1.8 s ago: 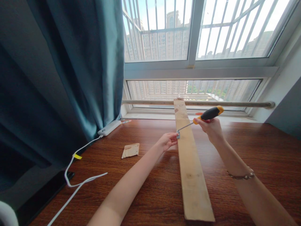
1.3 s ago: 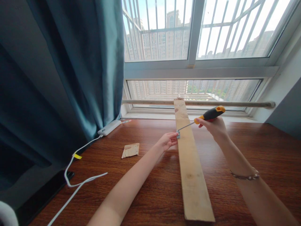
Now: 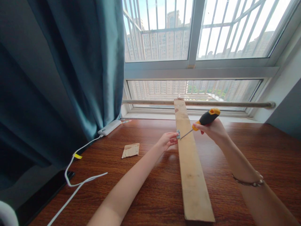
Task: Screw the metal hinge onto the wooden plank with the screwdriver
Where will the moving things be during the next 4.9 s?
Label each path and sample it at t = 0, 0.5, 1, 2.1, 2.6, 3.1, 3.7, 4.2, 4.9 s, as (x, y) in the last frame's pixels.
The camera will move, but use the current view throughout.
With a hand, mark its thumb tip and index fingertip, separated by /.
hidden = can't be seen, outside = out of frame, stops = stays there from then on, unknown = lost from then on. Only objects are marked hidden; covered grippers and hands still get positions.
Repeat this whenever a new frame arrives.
right hand: (194, 125)/(196, 126) (194, 123)/(200, 128) (192, 124)/(198, 127) (194, 127)/(194, 122) (195, 125)/(199, 128) (196, 127)/(197, 126) (196, 128)/(196, 125) (194, 125)/(197, 125) (196, 131)/(197, 126)

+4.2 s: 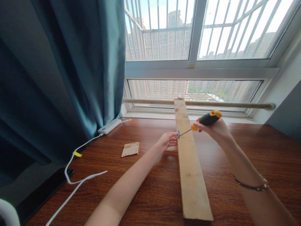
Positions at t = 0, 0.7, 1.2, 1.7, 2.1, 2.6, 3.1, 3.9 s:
right hand: (194, 124)/(197, 125) (196, 130)/(197, 126) (193, 124)/(195, 123) (197, 123)/(200, 127) (196, 125)/(199, 129) (198, 125)/(198, 127) (197, 124)/(200, 129) (196, 125)/(200, 131)

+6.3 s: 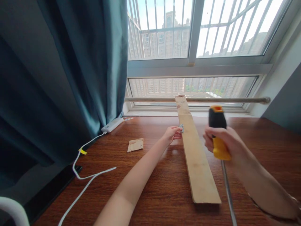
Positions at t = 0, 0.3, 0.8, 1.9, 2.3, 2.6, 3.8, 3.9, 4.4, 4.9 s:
black and yellow screwdriver: (221, 146) (210, 154) (215, 153) stops
right hand: (193, 134)/(200, 147) (194, 140)/(203, 147) (206, 143)/(211, 145) (194, 129)/(198, 132) (184, 130)/(183, 130) (184, 130)/(182, 130) (183, 125)/(182, 125) (184, 125)/(182, 125) (184, 124)/(182, 124) (195, 118)/(194, 122)

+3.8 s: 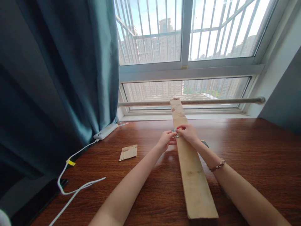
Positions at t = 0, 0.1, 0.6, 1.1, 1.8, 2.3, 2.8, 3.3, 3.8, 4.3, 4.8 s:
small metal hinge: (175, 133) (175, 133) (175, 133) (173, 132) (141, 143) (139, 147) (137, 148) (137, 147) (137, 150) stops
left hand: (178, 134)/(178, 134) (178, 134)/(178, 134) (178, 134)/(178, 134) (176, 132)/(173, 134) (141, 144)/(139, 142) (140, 146)/(140, 145) (136, 147)/(136, 144) (136, 146)/(137, 146) (161, 155)/(162, 157) (172, 169)/(169, 167) (169, 169)/(168, 167)
right hand: (177, 129)/(177, 130) (178, 129)/(177, 129) (178, 128)/(177, 129) (189, 122)/(188, 126) (176, 131)/(180, 131) (166, 151)/(168, 150) (163, 157)/(166, 156) (163, 157)/(168, 162) (169, 151)/(170, 160) (169, 148)/(167, 160) (167, 145)/(163, 160)

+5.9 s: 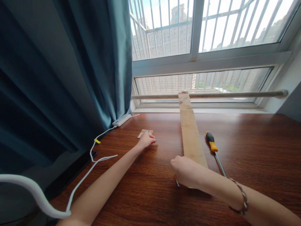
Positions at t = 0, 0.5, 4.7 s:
long wooden plank: (191, 137) (191, 137) (131, 120)
left hand: (158, 140)/(157, 142) (154, 135)/(154, 135) (136, 122)/(132, 118)

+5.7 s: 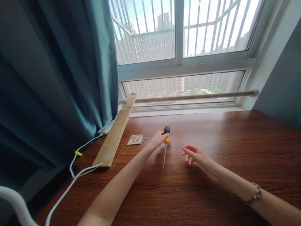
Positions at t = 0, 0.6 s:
black and yellow screwdriver: (166, 140) (150, 137)
left hand: (169, 135)/(167, 139) (152, 131)/(149, 134)

